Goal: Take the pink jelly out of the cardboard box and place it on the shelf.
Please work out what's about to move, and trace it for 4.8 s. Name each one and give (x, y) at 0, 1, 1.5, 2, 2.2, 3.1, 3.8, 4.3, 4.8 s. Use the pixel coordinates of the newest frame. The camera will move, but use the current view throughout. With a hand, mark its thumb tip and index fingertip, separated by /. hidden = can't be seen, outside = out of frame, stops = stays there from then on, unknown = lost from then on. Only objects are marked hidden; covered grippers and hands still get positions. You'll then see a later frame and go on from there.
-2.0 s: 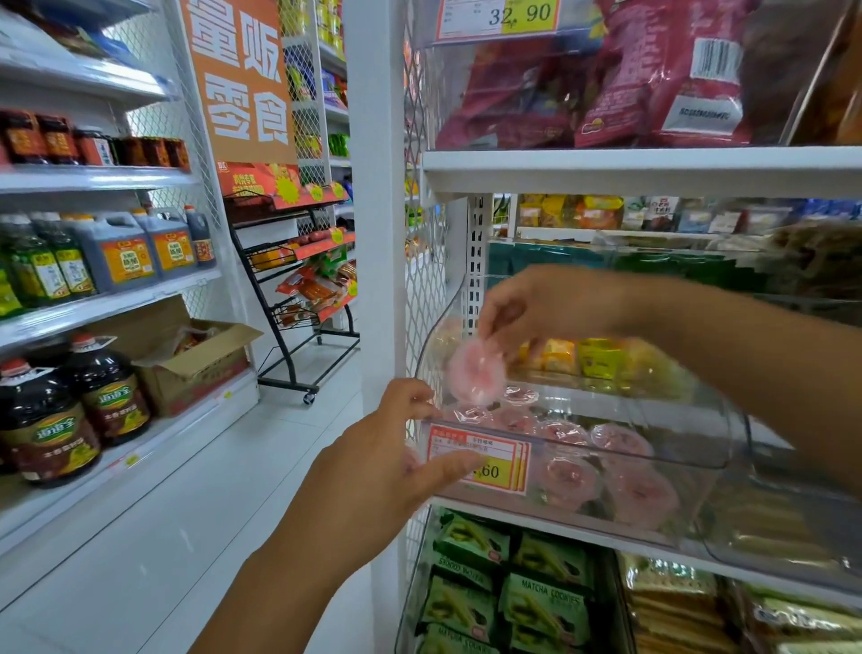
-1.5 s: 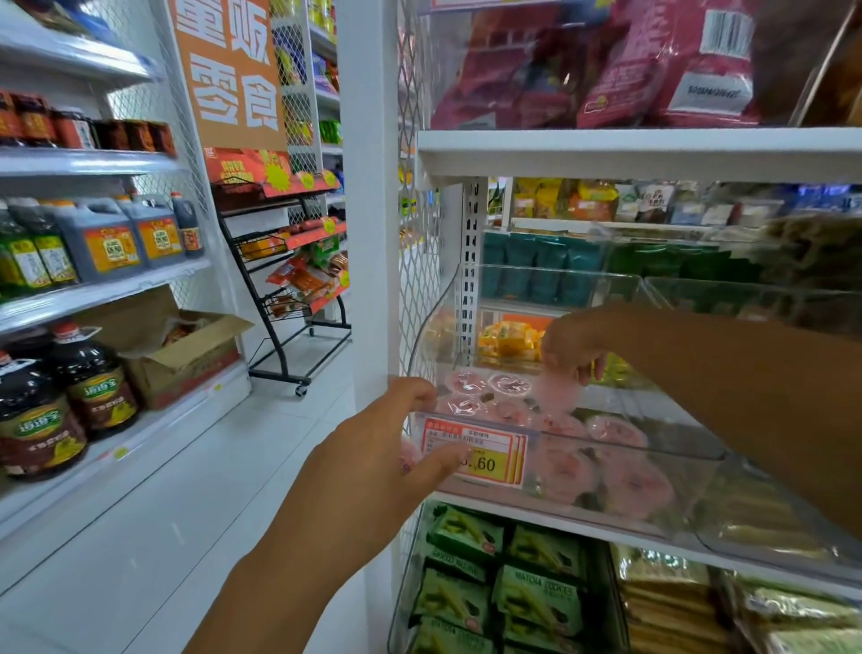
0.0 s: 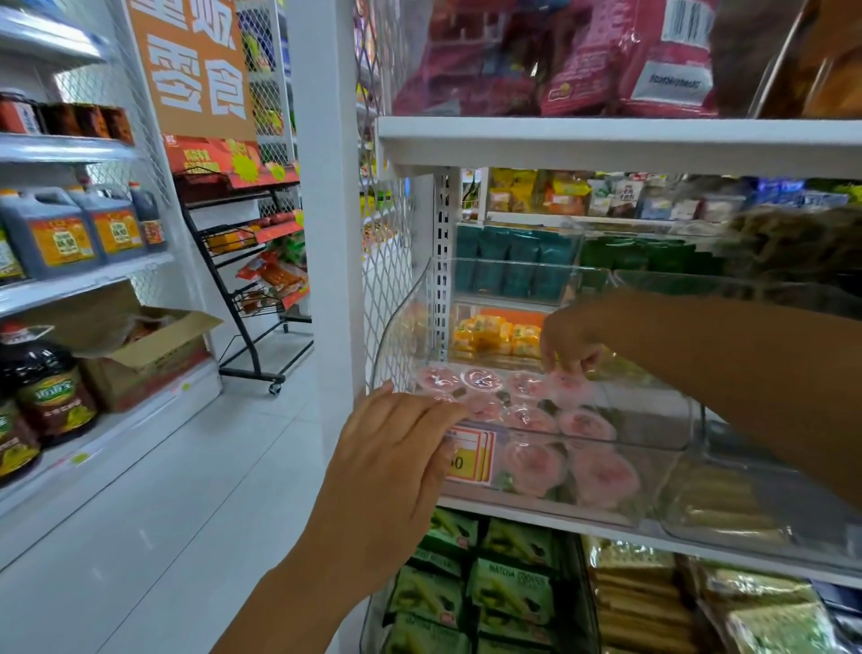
left hand: (445, 435)/(471, 406) (485, 478)/(508, 426) unknown
right hand: (576, 370)/(552, 367) (552, 327)/(517, 304) unknown

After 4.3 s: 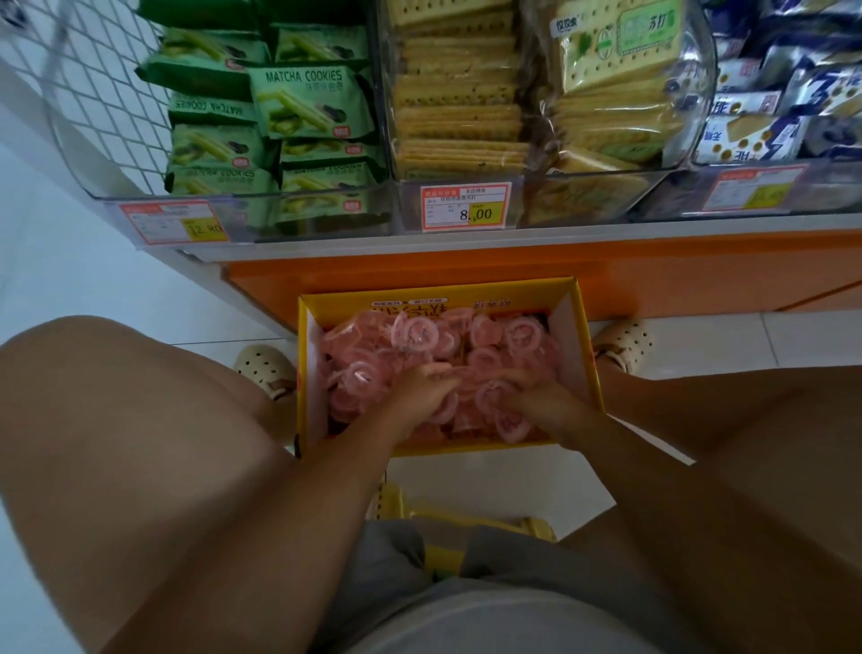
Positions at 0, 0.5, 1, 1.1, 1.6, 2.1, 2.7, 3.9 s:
pink jelly cup: (438, 378) (440, 357) (278, 261) (138, 172) hidden hidden hidden outside
pink jelly cup: (494, 398) (479, 377) (348, 278) (268, 200) hidden outside outside outside
pink jelly cup: (512, 425) (502, 404) (422, 324) (390, 273) hidden outside outside hidden
pink jelly cup: hidden hidden (251, 332) (127, 281) hidden hidden hidden hidden
left hand: (467, 371)/(454, 362) (442, 358)/(440, 339) (274, 255)/(295, 215) (163, 176)/(164, 100) unknown
right hand: (491, 398)/(479, 381) (477, 374)/(470, 351) (387, 272)/(363, 254) (362, 206)/(315, 191) unknown

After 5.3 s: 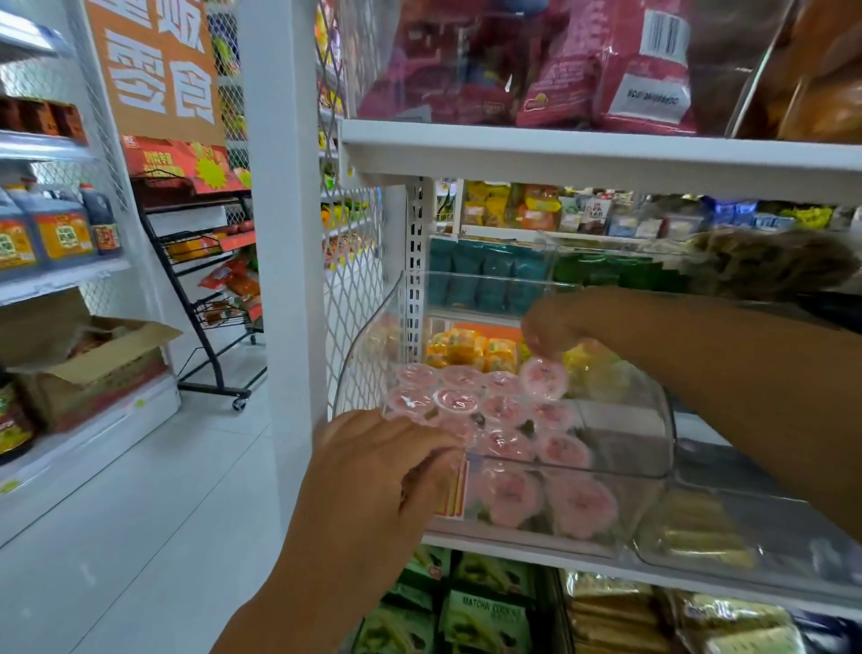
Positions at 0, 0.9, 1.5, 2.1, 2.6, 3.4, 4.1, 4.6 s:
left hand: (459, 445)/(470, 443) outside outside outside outside outside outside outside
right hand: (549, 357)/(543, 351) outside outside outside outside outside outside outside

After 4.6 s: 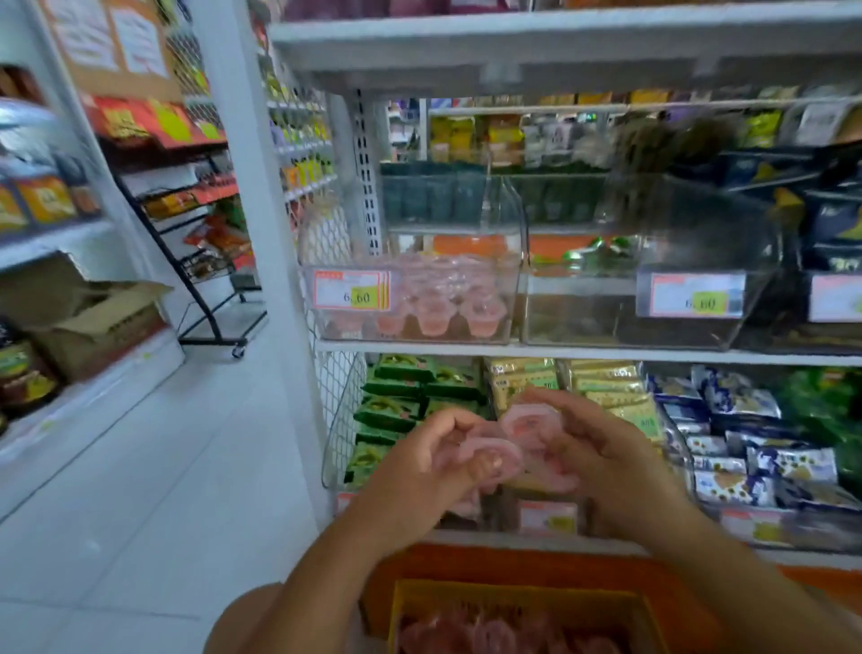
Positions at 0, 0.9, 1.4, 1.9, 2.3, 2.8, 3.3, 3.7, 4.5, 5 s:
pink jelly cup: (531, 425) (379, 230) hidden hidden hidden hidden hidden hidden hidden hidden
pink jelly cup: (550, 471) (358, 201) (359, 211) (360, 221) (358, 224) (367, 233) (328, 214) hidden hidden hidden
pink jelly cup: (488, 458) (221, 164) (190, 179) (191, 182) (187, 184) (178, 178) (191, 179) (205, 183) (404, 231) (385, 227)
pink jelly cup: (462, 502) (349, 356) (291, 280) (293, 282) (294, 284) (291, 282) (301, 285) (304, 287) (293, 276) (284, 260)
left hand: (502, 453)/(496, 433) (316, 212)/(302, 207) (294, 223)/(305, 216) (296, 230)/(303, 218) (298, 231)/(303, 219) (297, 217)/(302, 217) (295, 220)/(302, 216) (291, 218)/(302, 211) (296, 239)/(310, 222) (312, 234)/(306, 199)
right hand: (542, 432)/(524, 398) (380, 220)/(370, 213) (381, 238)/(373, 244) (397, 225)/(399, 225) (407, 240)/(399, 231) (408, 242)/(404, 236) (385, 219)/(367, 215) (319, 220)/(298, 214) (443, 236)/(434, 232) (409, 214)/(408, 214)

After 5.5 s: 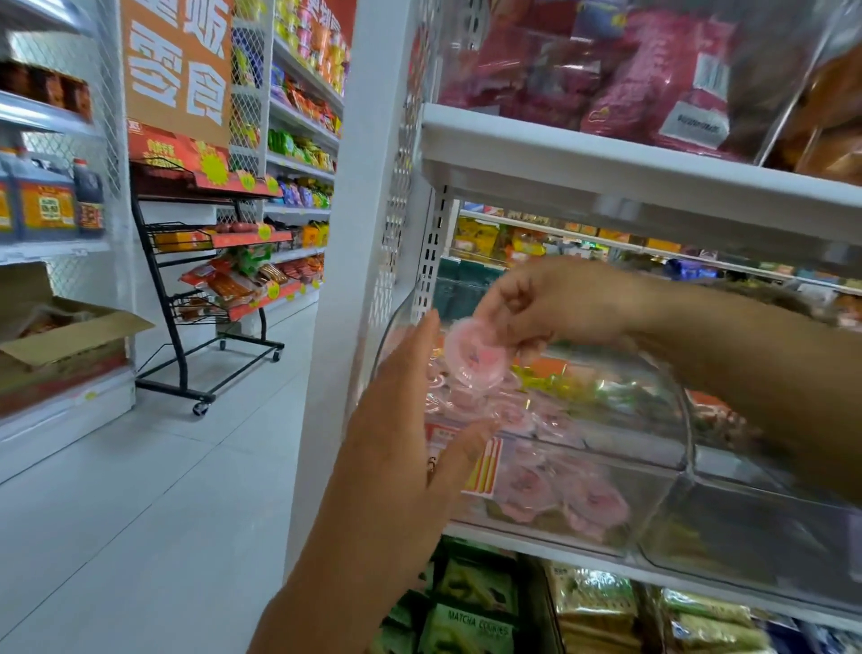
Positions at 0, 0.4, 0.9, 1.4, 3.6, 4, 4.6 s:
pink jelly cup: (475, 353) (558, 360) (547, 385) (546, 387) hidden hidden hidden
left hand: (508, 412)/(451, 299) (473, 438)/(497, 410) (466, 440)/(495, 414) (462, 443)/(490, 413) outside outside outside
right hand: (491, 341)/(482, 334) (559, 343)/(556, 344) (552, 391)/(526, 369) (531, 385)/(508, 366) outside outside outside

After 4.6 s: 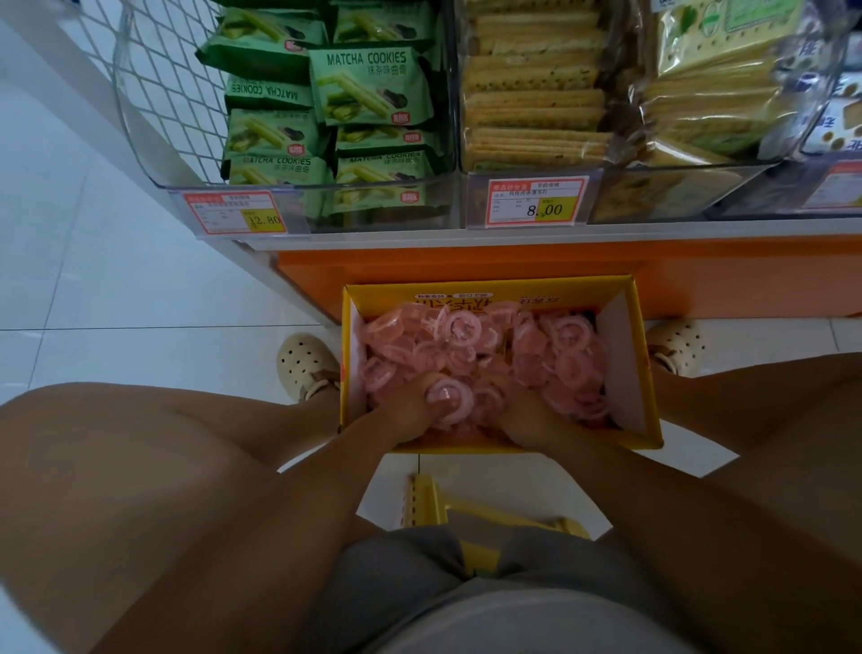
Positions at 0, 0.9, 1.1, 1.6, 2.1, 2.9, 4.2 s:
pink jelly cup: (488, 402) hidden hidden outside outside outside hidden

